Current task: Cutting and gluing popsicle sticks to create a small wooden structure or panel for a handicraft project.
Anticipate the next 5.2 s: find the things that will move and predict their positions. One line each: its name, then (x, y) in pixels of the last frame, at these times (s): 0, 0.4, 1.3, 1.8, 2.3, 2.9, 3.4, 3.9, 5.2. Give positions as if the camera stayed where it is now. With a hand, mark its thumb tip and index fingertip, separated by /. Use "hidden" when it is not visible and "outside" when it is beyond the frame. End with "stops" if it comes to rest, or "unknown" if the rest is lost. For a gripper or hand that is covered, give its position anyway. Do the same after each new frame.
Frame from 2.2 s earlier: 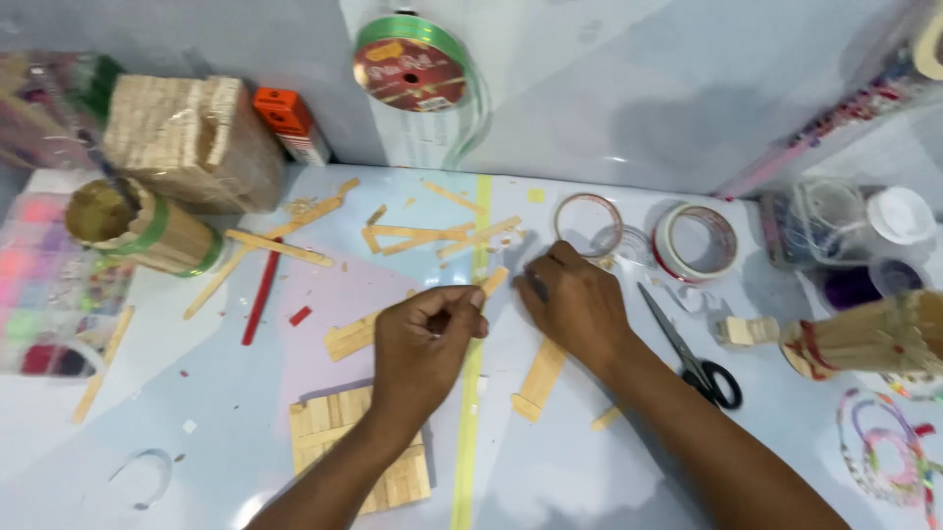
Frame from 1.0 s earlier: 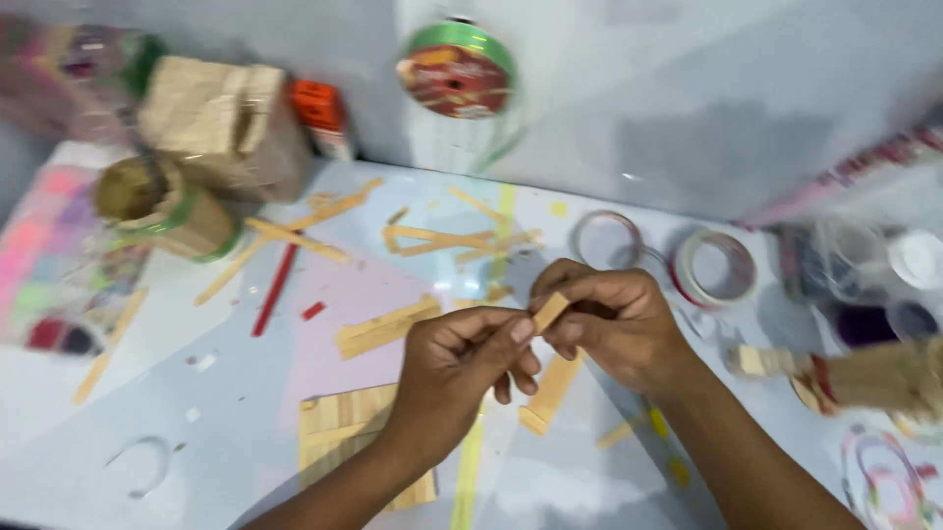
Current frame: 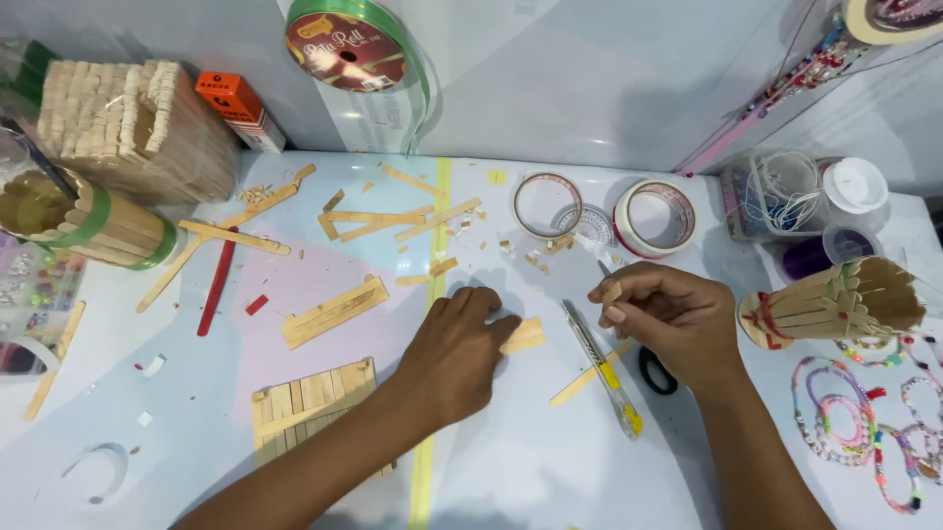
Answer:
short popsicle stick piece: (611, 296) (579, 307) (536, 405) (535, 403) (532, 397) (535, 382) (523, 362) stops
narrow popsicle stick panel: (516, 336) (505, 353) (502, 320) stops
left hand: (486, 357)/(507, 327) (491, 342)/(509, 345) (492, 359)/(507, 350) (507, 349)/(514, 353) stops
right hand: (612, 311)/(609, 299) (585, 322)/(579, 302) (544, 408)/(538, 404) (543, 406)/(535, 403) (540, 399)/(537, 395) (543, 389)/(536, 380) (543, 366)/(534, 361) (535, 369)/(524, 363) (531, 366)/(519, 357)

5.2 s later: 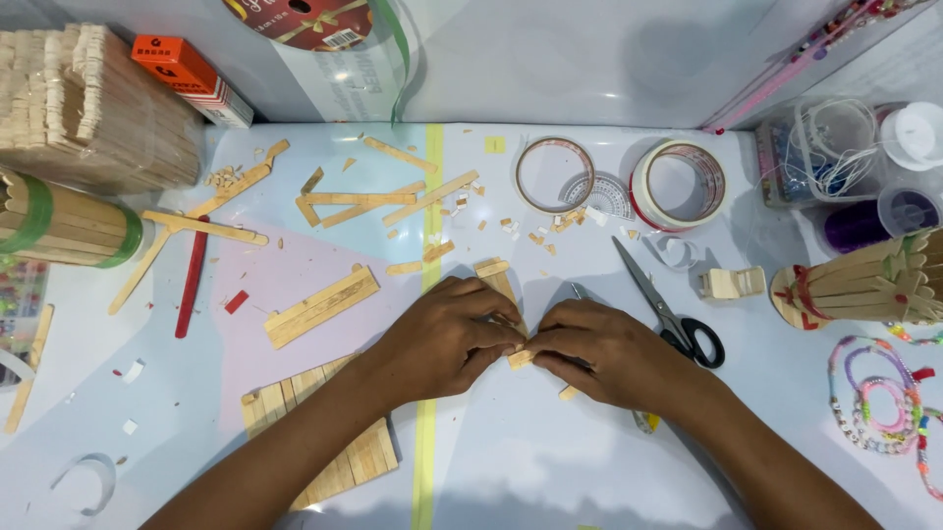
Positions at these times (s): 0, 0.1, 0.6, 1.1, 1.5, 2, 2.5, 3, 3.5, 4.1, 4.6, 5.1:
narrow popsicle stick panel: (507, 306) (507, 306) (507, 305) (508, 306) (509, 307) (510, 308) (510, 307) (508, 309) (509, 319) (511, 323) (516, 324) (538, 305)
left hand: (514, 346)/(522, 342) (515, 346)/(523, 342) (516, 348)/(522, 343) (517, 351)/(521, 344) (517, 351)/(521, 344) (517, 351)/(521, 345) (516, 351)/(520, 345) (517, 347)/(524, 338) (484, 280)/(481, 266) (487, 280)/(483, 282) (507, 277)/(494, 278) (501, 276)/(501, 259)
right hand: (537, 361)/(524, 351) (537, 361)/(524, 351) (536, 360)/(524, 351) (538, 353)/(524, 349) (541, 352)/(532, 347) (540, 356)/(531, 348) (540, 355)/(533, 352) (552, 350)/(543, 347) (555, 353)/(542, 342) (532, 374)/(526, 350) (538, 373)/(537, 328) (570, 328)/(570, 347)

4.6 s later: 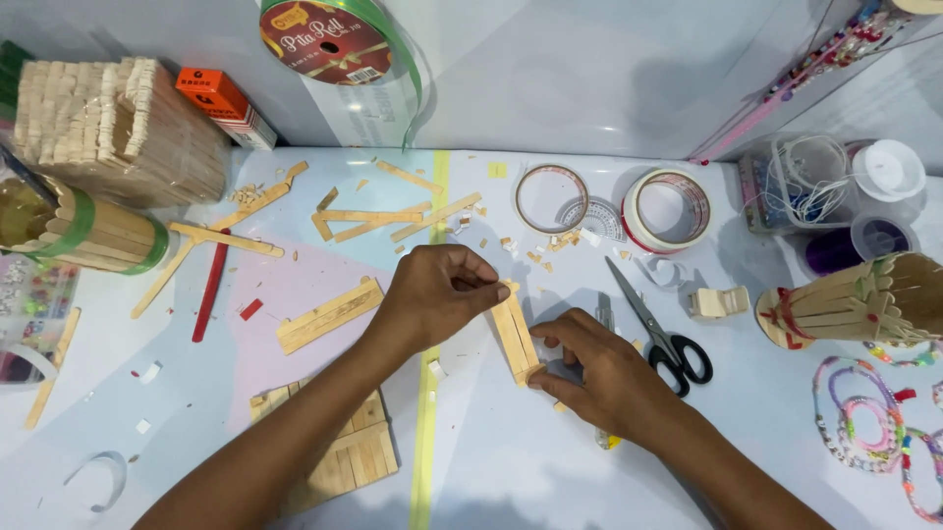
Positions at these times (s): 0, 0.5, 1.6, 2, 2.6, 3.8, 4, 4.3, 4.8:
short popsicle stick piece: (530, 374) hidden (589, 317) (596, 314) (623, 287) hidden hidden hidden hidden
narrow popsicle stick panel: (514, 336) (537, 317) (535, 313) (523, 317) (555, 288) (558, 382) (543, 424) (531, 425) (510, 410)
square popsicle stick panel: (332, 439) (332, 439) (332, 439) (332, 439) (332, 439) (414, 408) (444, 404) stops
left hand: (507, 291)/(495, 291) (501, 287)/(502, 272) (494, 285)/(493, 312) (499, 302)/(483, 326) (333, 327)/(323, 318) (448, 345)/(441, 353) (480, 351)/(480, 346) (447, 338)/(456, 324) (426, 359)/(439, 335)
right hand: (534, 383)/(534, 340) (565, 340)/(565, 358) (581, 332)/(579, 339) (579, 332)/(585, 328) (615, 303)/(613, 285) (610, 329)/(590, 325) (570, 362)/(561, 362) (544, 357)/(530, 370) (533, 350)/(515, 360)

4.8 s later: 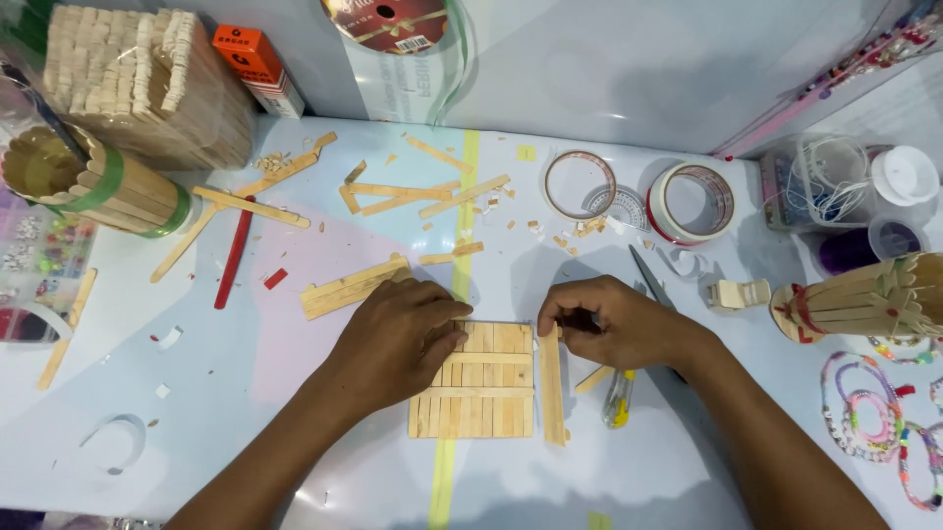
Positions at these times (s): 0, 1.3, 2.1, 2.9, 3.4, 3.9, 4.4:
narrow popsicle stick panel: (553, 384) (580, 323) (565, 302) stops
square popsicle stick panel: (471, 380) (462, 395) (453, 374) (466, 366) (468, 367) (461, 372) (459, 379)
yellow and clear utility knife: (622, 386) (622, 386) (636, 329) (543, 351) (636, 226) (615, 204) (614, 195)
left hand: (456, 335)/(469, 312) (481, 373)/(479, 330) (473, 348)/(471, 302) (490, 345)/(491, 314) (496, 350)/(502, 316) (490, 352)/(495, 322) (490, 355)/(492, 323)
right hand: (563, 331)/(546, 339) (610, 276)/(587, 273) (632, 345)/(644, 318) (545, 363)/(540, 337) (638, 240)/(632, 222) (613, 218)/(625, 199) (609, 224)/(620, 210)

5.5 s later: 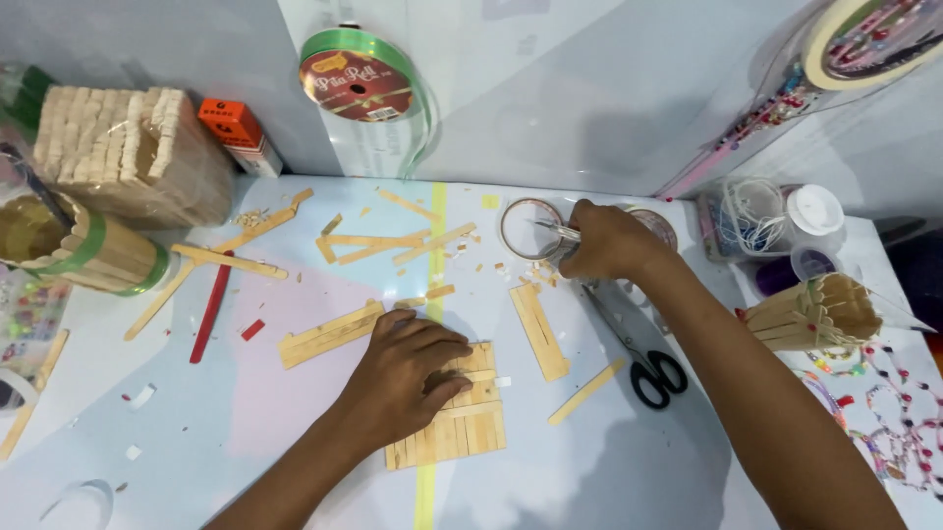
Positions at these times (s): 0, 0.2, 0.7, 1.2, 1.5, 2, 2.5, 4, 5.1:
yellow and clear utility knife: (567, 233) (568, 233) (611, 220) (602, 225) (605, 241) (624, 244) (576, 314) (603, 326) (574, 266)
clear plastic ruler: outside outside outside outside outside outside (417, 383) (355, 401) outside
left hand: (471, 385)/(468, 357) (472, 386)/(470, 357) (473, 382)/(472, 354) (387, 312)/(383, 288) outside outside (417, 394)/(386, 301) (345, 388)/(336, 323) outside
right hand: (570, 270)/(575, 235) (571, 273)/(574, 235) (619, 240)/(608, 250) (592, 241)/(592, 224) (583, 255)/(588, 249) (595, 255)/(601, 247) (543, 323)/(542, 317) (578, 333)/(581, 319) (575, 283)/(593, 274)

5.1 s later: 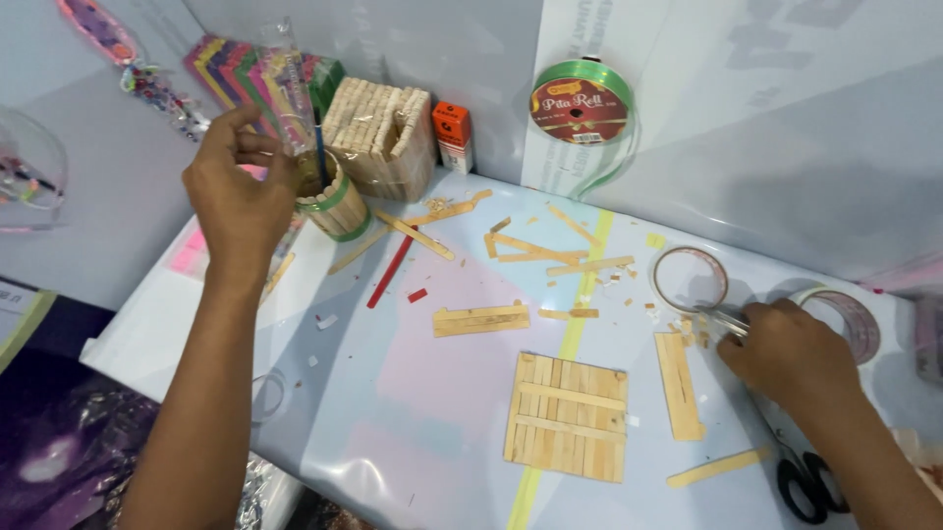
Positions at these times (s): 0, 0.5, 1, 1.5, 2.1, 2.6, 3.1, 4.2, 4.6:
narrow popsicle stick panel: (679, 386) (679, 386) (679, 386) (679, 386) (678, 362) (694, 358) (707, 358) stops
yellow and clear utility knife: (732, 324) (746, 320) (746, 379) (690, 424) (650, 429) (698, 401) (705, 414) (628, 462) (631, 456)
clear plastic protractor: hidden (739, 312) (687, 379) (635, 439) (597, 397) (621, 392) (633, 407) (619, 395) (620, 390)
left hand: (281, 155)/(259, 110) (269, 161)/(266, 162) (348, 206)/(319, 230) (620, 428)/(620, 422) (576, 385)/(578, 388) (598, 397)/(603, 385) (602, 449)/(612, 433) (604, 436)/(619, 378) (609, 429)/(618, 371)
right hand: (730, 341)/(753, 339) (768, 336)/(783, 346) (697, 377)/(696, 385) (640, 422)/(639, 425) (640, 429)/(631, 405) (703, 403)/(697, 398) (683, 410)/(687, 407) (605, 461)/(621, 415) (609, 454)/(624, 406)

